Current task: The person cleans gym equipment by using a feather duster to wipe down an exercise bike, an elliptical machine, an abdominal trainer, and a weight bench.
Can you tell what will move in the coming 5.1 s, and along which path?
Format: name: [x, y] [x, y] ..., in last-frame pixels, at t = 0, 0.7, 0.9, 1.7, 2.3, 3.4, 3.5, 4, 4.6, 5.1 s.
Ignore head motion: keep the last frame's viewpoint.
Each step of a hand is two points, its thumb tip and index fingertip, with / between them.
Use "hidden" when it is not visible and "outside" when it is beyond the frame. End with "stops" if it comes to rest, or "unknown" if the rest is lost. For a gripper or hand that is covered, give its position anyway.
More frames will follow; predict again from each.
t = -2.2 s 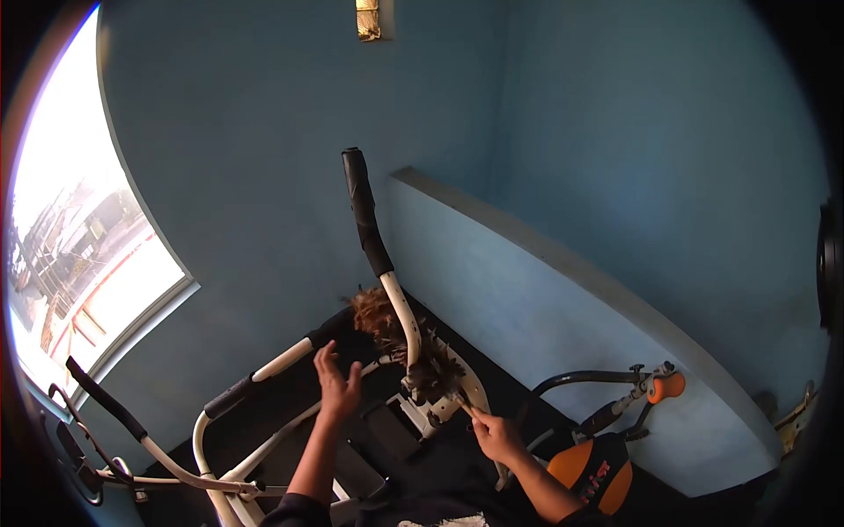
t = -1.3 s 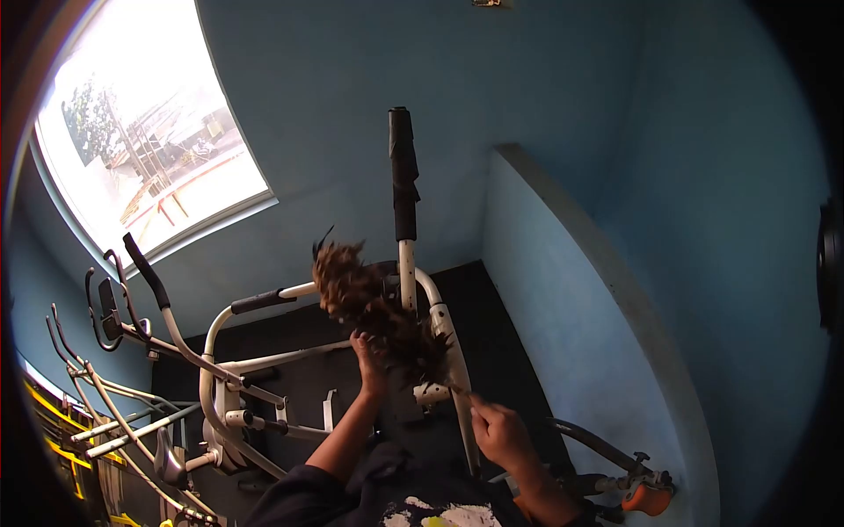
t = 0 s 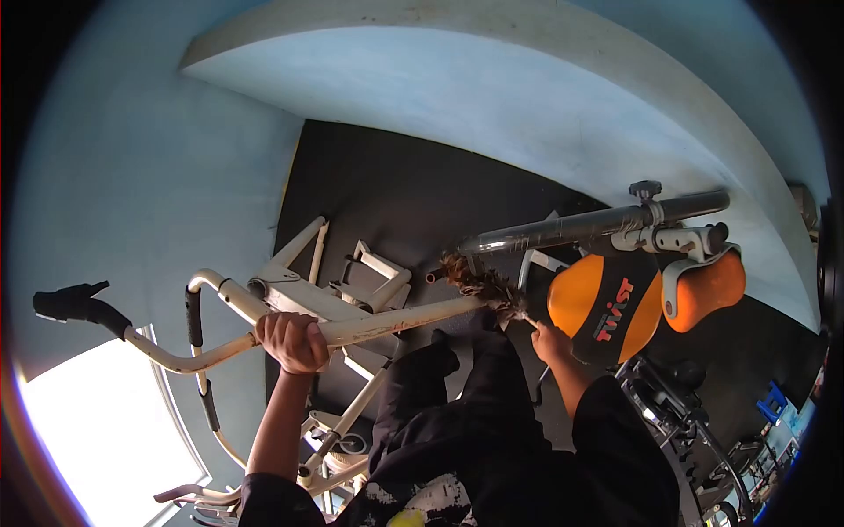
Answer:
brown feather duster: [485, 286] [529, 308] [533, 311] [415, 362] [305, 404] [365, 302] [361, 295] [388, 286] [378, 326] [363, 339]
left hand: [313, 325]/[308, 327] [313, 322]/[310, 325] [313, 322]/[311, 326] [331, 415]/[307, 392] [320, 431]/[303, 409] [376, 394]/[367, 395] [378, 385]/[369, 385] [405, 361]/[395, 354] [387, 379]/[370, 384] [386, 411]/[381, 405]
right hand: [536, 333]/[538, 328] [553, 366]/[554, 363] [545, 358]/[547, 356] [485, 413]/[477, 396] [413, 496]/[392, 483] [401, 315]/[397, 306] [403, 314]/[402, 307] [424, 309]/[431, 307] [410, 312]/[414, 308] [408, 352]/[414, 348]

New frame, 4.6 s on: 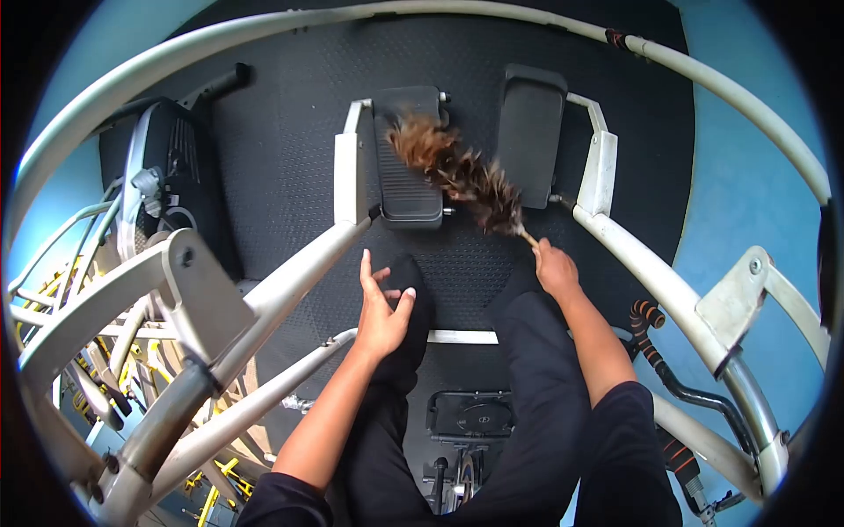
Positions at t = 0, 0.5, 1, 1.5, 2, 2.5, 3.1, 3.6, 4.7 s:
brown feather duster: [458, 175] [519, 226] [623, 429] outside outside [723, 499] [676, 426] [694, 470] [687, 488]
left hand: [407, 294]/[360, 254] [386, 399]/[377, 364] [369, 452]/[371, 413] [641, 512]/[648, 482] unknown
right hand: [535, 250]/[543, 253] [555, 362]/[560, 365] [569, 504]/[567, 495] outside outside outside [634, 462]/[627, 455] [624, 515]/[610, 516] outside/[605, 526]

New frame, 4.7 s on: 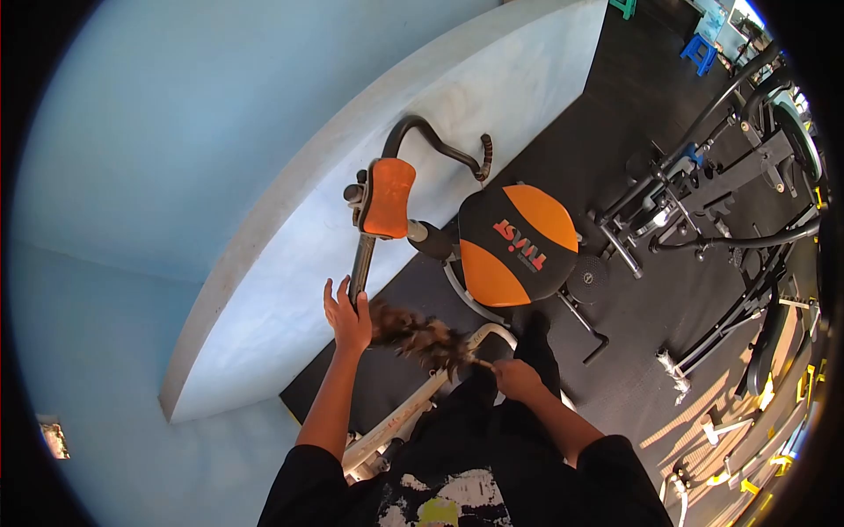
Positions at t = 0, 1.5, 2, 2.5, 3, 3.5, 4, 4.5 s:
brown feather duster: [422, 339] [439, 188] [448, 144] [493, 151] [512, 162] [514, 201] [461, 145] [450, 213]
left hand: [361, 295]/[342, 278] [334, 290]/[326, 287] [415, 157]/[382, 141] [425, 168]/[393, 155] [421, 173]/[391, 154] [412, 171]/[386, 149] stops
right hand: [495, 371]/[497, 371] [568, 277]/[564, 273] [540, 208]/[540, 213] [556, 206]/[555, 214] [554, 195]/[555, 201] [576, 213]/[577, 217] [539, 164]/[539, 169] [539, 247]/[536, 246]

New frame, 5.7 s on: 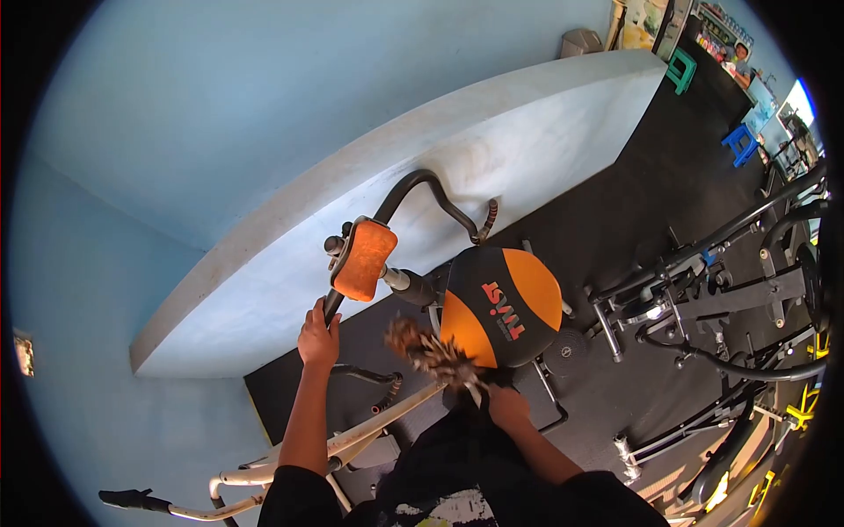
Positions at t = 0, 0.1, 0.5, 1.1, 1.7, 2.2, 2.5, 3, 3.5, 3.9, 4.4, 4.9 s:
brown feather duster: [433, 354] [424, 320] [446, 328] [469, 352] [533, 254] [488, 366] [549, 264] [528, 323] [518, 367] [575, 357] [596, 439] [635, 452]
left hand: [337, 317]/[321, 299] [337, 318]/[321, 298] [336, 318]/[320, 299] [335, 319]/[317, 305] [464, 362]/[450, 352] [453, 363]/[438, 368] [473, 353]/[462, 348] [464, 353]/[452, 358] [479, 352]/[466, 356] [484, 378]/[474, 374] [452, 409]/[454, 393] [477, 406]/[477, 396]
right hand: [493, 396]/[494, 392] [486, 365]/[486, 356] [505, 355]/[502, 344] [537, 374]/[538, 369] [562, 304]/[562, 306] [541, 356]/[542, 353] [569, 320]/[570, 321] [582, 352]/[583, 351] [576, 394]/[577, 395] [597, 413]/[599, 416] [567, 498]/[567, 499] [597, 511]/[596, 509]

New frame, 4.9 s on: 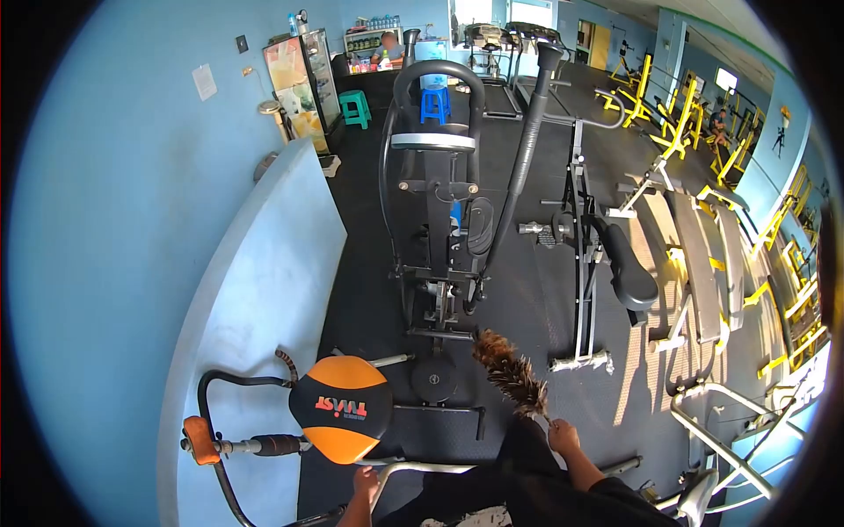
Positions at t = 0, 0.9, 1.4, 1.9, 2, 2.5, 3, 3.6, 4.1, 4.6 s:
brown feather duster: [513, 374] [523, 353] [503, 355] [442, 356] [436, 359] [432, 384] [443, 396] [436, 385] [455, 357] [477, 375]
left hand: [375, 472]/[372, 467] [504, 452]/[494, 454] [512, 454]/[504, 454] [475, 420]/[467, 420] [474, 415]/[466, 414] [477, 414]/[476, 417] [477, 414]/[476, 416] [477, 414]/[477, 418] [478, 414]/[478, 418] [485, 410]/[476, 416]
right hand: [550, 428]/[552, 427] [571, 334]/[572, 334] [553, 340]/[549, 330] [482, 356]/[487, 356] [476, 360]/[481, 361] [472, 381]/[477, 382] [486, 389]/[490, 389] [475, 376]/[480, 376] [488, 370]/[493, 372] [504, 344]/[502, 344]

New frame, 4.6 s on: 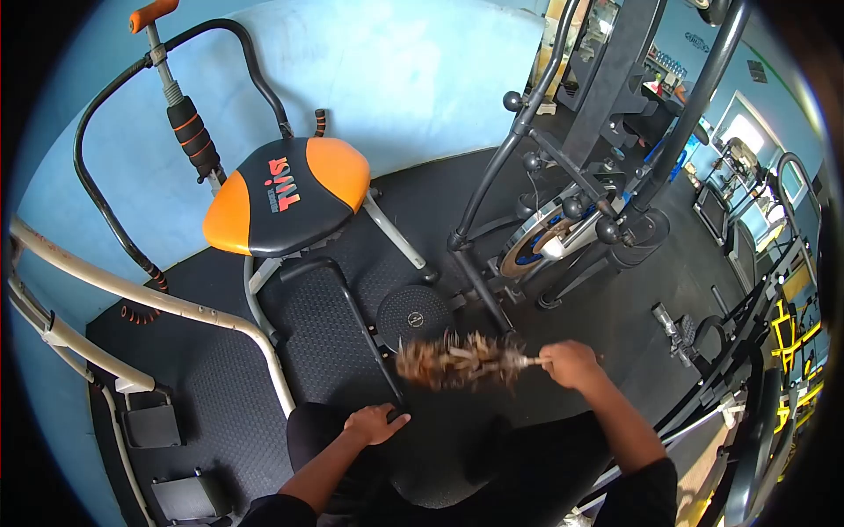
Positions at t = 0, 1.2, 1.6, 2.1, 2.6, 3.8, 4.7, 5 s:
brown feather duster: [462, 361] [404, 526] [627, 384] [783, 190] hidden hidden [746, 158] [693, 223]
left hand: [408, 417]/[391, 409] [293, 514]/[291, 498] [259, 524]/[272, 525] unknown
right hand: [547, 367]/[544, 365] [560, 526]/[558, 520] [699, 496]/[689, 484] unknown

